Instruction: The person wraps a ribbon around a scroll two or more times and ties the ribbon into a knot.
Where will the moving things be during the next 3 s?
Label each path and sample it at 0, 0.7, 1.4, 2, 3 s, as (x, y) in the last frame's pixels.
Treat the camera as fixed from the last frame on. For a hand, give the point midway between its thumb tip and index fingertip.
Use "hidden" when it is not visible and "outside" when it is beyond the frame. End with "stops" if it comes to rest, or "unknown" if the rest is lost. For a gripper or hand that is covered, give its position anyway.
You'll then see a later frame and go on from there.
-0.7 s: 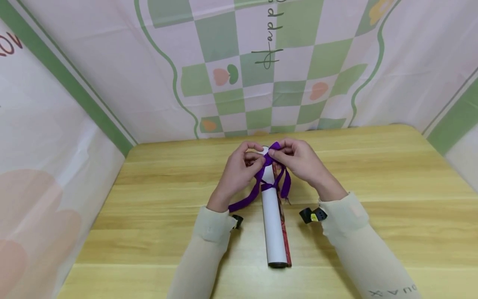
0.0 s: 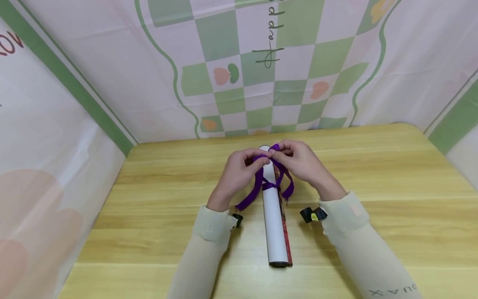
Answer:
purple ribbon: (270, 163) (275, 167) (267, 179) (269, 182) hidden
left hand: (279, 158) (263, 154) (243, 176) (229, 186) unknown
right hand: (281, 155) (286, 156) (315, 173) (325, 178) unknown

